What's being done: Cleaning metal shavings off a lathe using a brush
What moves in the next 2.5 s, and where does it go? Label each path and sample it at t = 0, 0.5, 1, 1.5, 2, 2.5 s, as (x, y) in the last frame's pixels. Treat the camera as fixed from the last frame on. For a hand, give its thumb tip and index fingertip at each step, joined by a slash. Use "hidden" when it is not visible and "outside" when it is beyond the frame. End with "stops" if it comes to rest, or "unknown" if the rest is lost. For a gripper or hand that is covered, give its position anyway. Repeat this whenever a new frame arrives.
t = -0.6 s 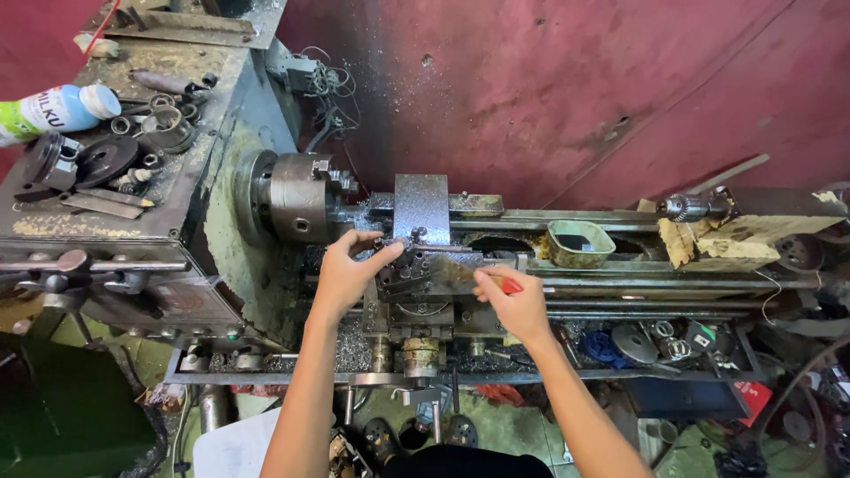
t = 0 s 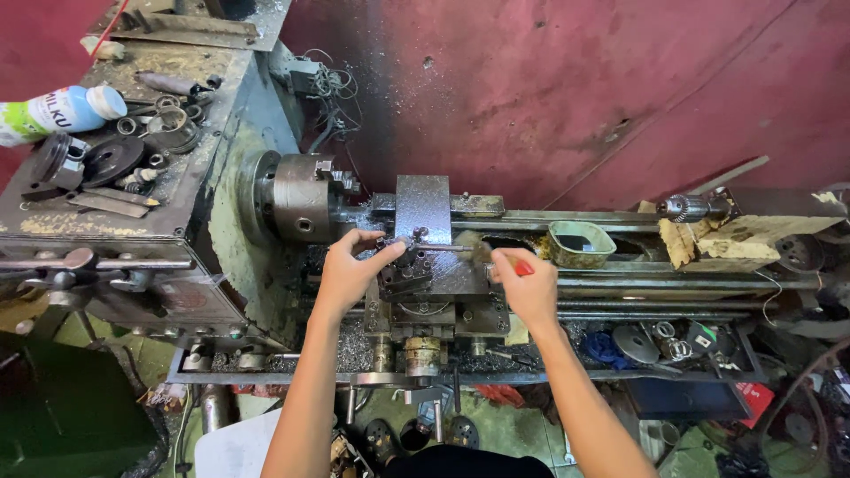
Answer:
red-handled brush: (494, 256) (492, 255) (486, 250) (478, 264) (469, 264) (470, 264)
right hand: (493, 258)/(492, 254) (491, 255)/(489, 251) (486, 253)/(484, 249) (468, 262)/(467, 259) (461, 263)/(458, 259) (461, 261)/(459, 258)

